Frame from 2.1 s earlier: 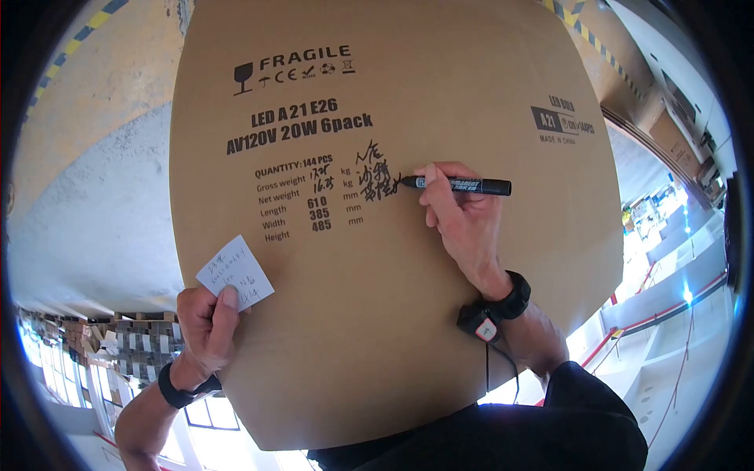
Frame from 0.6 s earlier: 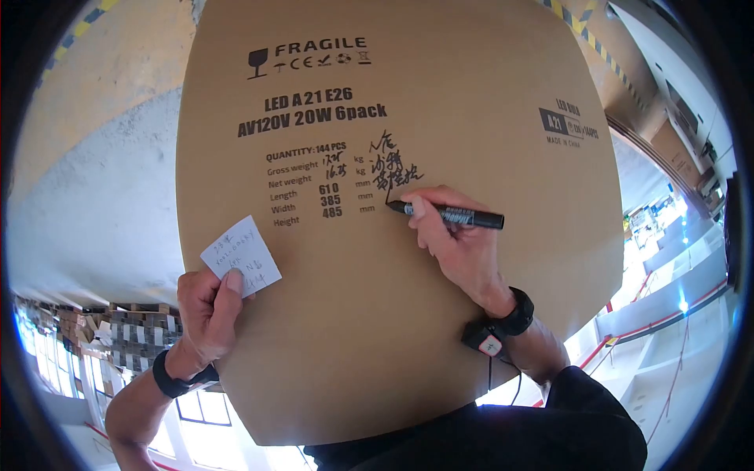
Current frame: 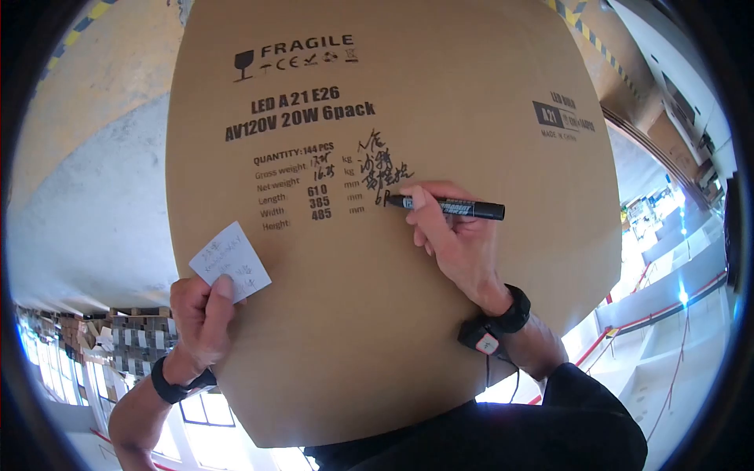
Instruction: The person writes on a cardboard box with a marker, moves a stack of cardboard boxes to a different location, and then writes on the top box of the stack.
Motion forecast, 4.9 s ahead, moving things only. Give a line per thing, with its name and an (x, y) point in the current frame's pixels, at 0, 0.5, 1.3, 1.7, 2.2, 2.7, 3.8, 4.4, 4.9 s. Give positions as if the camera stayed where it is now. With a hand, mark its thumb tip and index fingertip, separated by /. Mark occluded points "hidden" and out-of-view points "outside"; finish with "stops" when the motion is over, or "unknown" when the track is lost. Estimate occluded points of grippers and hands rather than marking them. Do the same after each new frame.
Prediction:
black marker pen: (448, 206) (459, 200) (580, 441) hidden hidden (540, 314) (685, 360) (388, 185) (374, 161)
white handwritten paper note: (231, 263) (226, 264) outside hidden (203, 449) (210, 370) hidden (211, 354) (215, 365)
flattened printed cardboard box: (395, 194) (395, 194) (505, 217) (552, 54) (625, 16) stops
left hand: (221, 279)/(230, 305) (217, 280)/(231, 300) outside unknown
right hand: (420, 191)/(413, 185) (432, 183)/(423, 184) (559, 448)/(579, 440) unknown

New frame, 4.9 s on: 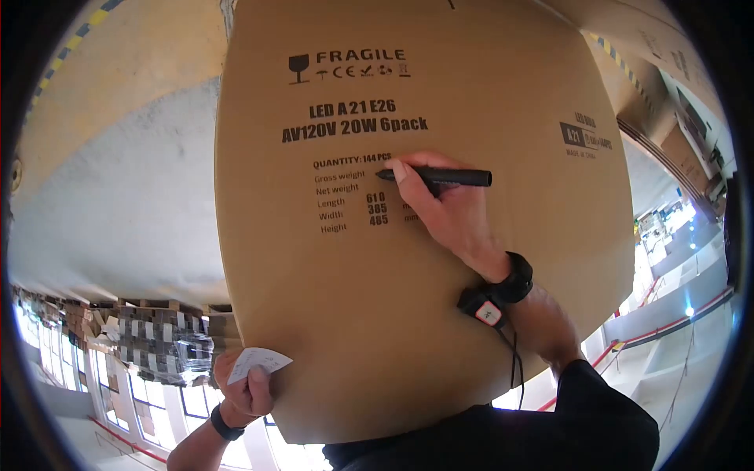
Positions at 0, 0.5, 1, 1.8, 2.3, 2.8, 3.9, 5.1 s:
black marker pen: (436, 175) (435, 168) (441, 169) (436, 188) (438, 186) (447, 179) (474, 164) (481, 160)
right hand: (399, 173)/(397, 173) (400, 163)/(398, 170) (405, 162)/(404, 173) (400, 183)/(395, 185) (402, 178)/(399, 187) (410, 171)/(406, 183) (444, 159)/(439, 162) (453, 150)/(448, 161)

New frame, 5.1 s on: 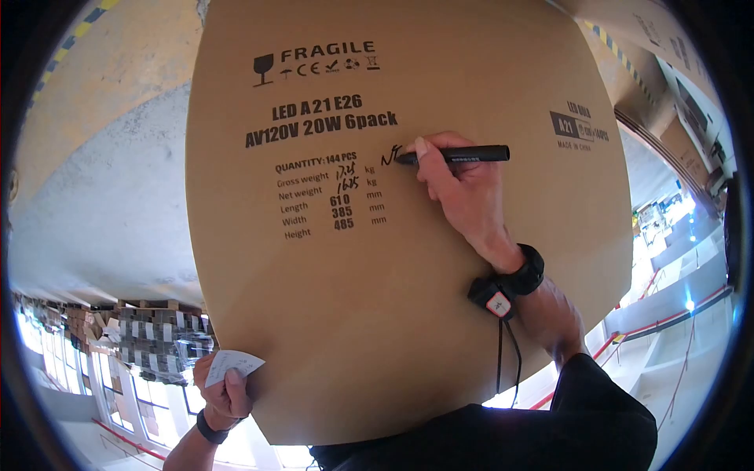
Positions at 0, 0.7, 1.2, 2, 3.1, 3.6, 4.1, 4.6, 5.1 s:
black marker pen: (454, 155) (462, 153) (449, 183) (448, 175) (462, 178) (465, 171) (468, 177) (453, 204) (448, 201)
right hand: (420, 145)/(417, 158) (431, 144)/(422, 154) (415, 173)/(409, 171) (416, 164)/(414, 173) (428, 167)/(426, 180) (437, 158)/(430, 166) (437, 165)/(432, 176) (421, 194)/(415, 190) (416, 194)/(414, 194)

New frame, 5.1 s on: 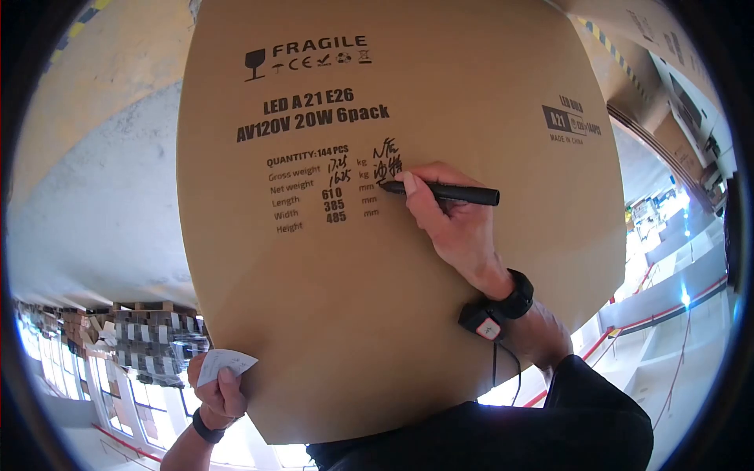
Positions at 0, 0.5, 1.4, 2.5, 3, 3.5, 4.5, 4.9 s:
black marker pen: (441, 192) (440, 195) (455, 185) (456, 189) (459, 189) (469, 181) (472, 187) (478, 185)
right hand: (408, 185)/(406, 186) (404, 188)/(405, 189) (421, 178)/(420, 186) (423, 178)/(422, 188) (427, 178)/(425, 187) (442, 166)/(436, 175) (444, 174)/(436, 181) (456, 170)/(446, 176)

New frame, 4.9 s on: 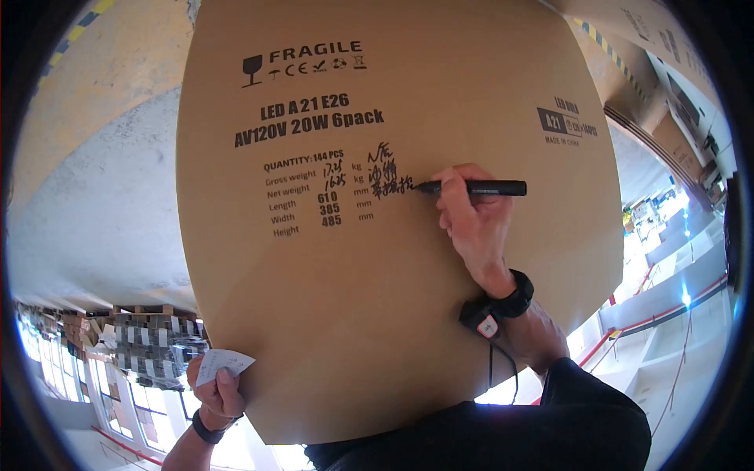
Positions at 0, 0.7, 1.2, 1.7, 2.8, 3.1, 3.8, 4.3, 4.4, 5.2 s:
black marker pen: (471, 187) (448, 217) (456, 210) (464, 211) outside hidden (598, 468) (640, 415) (668, 422) (382, 164)
white handwritten paper note: (223, 365) (224, 364) (222, 363) (222, 365) outside (177, 470) (194, 453) (280, 446) (237, 420) (217, 382)
flattened printed cardboard box: (399, 197) (399, 197) (399, 197) (399, 197) (560, 314) hidden (615, 5) stops
left hand: (223, 374)/(221, 368) (223, 374)/(220, 366) (222, 373)/(220, 368) (222, 375)/(221, 369) outside outside/(211, 469) (198, 461)/(222, 460) (289, 451)/(294, 453) (253, 428)/(251, 428) (215, 373)/(227, 374)
right hand: (448, 173)/(440, 179) (418, 208)/(411, 206) (428, 197)/(420, 202) (435, 196)/(427, 205) outside unknown

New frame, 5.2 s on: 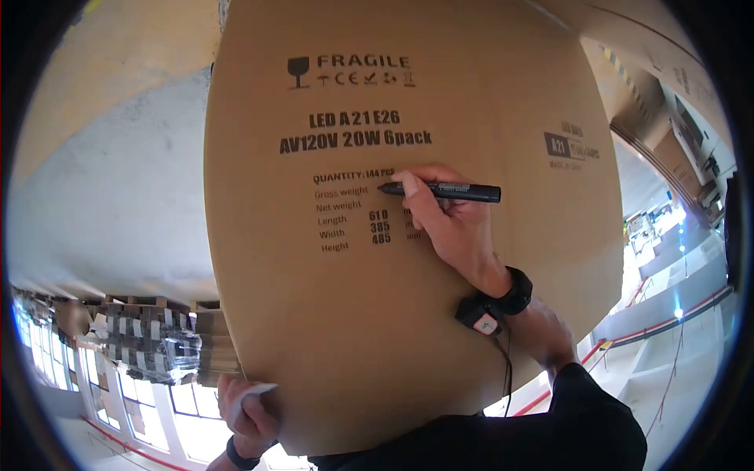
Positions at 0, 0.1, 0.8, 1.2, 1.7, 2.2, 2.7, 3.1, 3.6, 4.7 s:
black marker pen: (442, 191) (438, 193) (443, 188) (451, 182) (449, 209) (443, 208) (450, 200) (456, 200) (480, 190) (487, 179)
white handwritten paper note: (251, 398) (270, 401) (270, 392) stops
left hand: (250, 389)/(262, 389) (265, 395)/(270, 389) (266, 390)/(269, 384) stops
right hand: (407, 185)/(402, 184) (403, 186)/(399, 186) (407, 184)/(405, 194) (416, 174)/(413, 189) (417, 195)/(412, 201) (407, 198)/(407, 204) (418, 191)/(413, 206) (422, 191)/(417, 205) (454, 179)/(444, 180) (460, 164)/(455, 173)

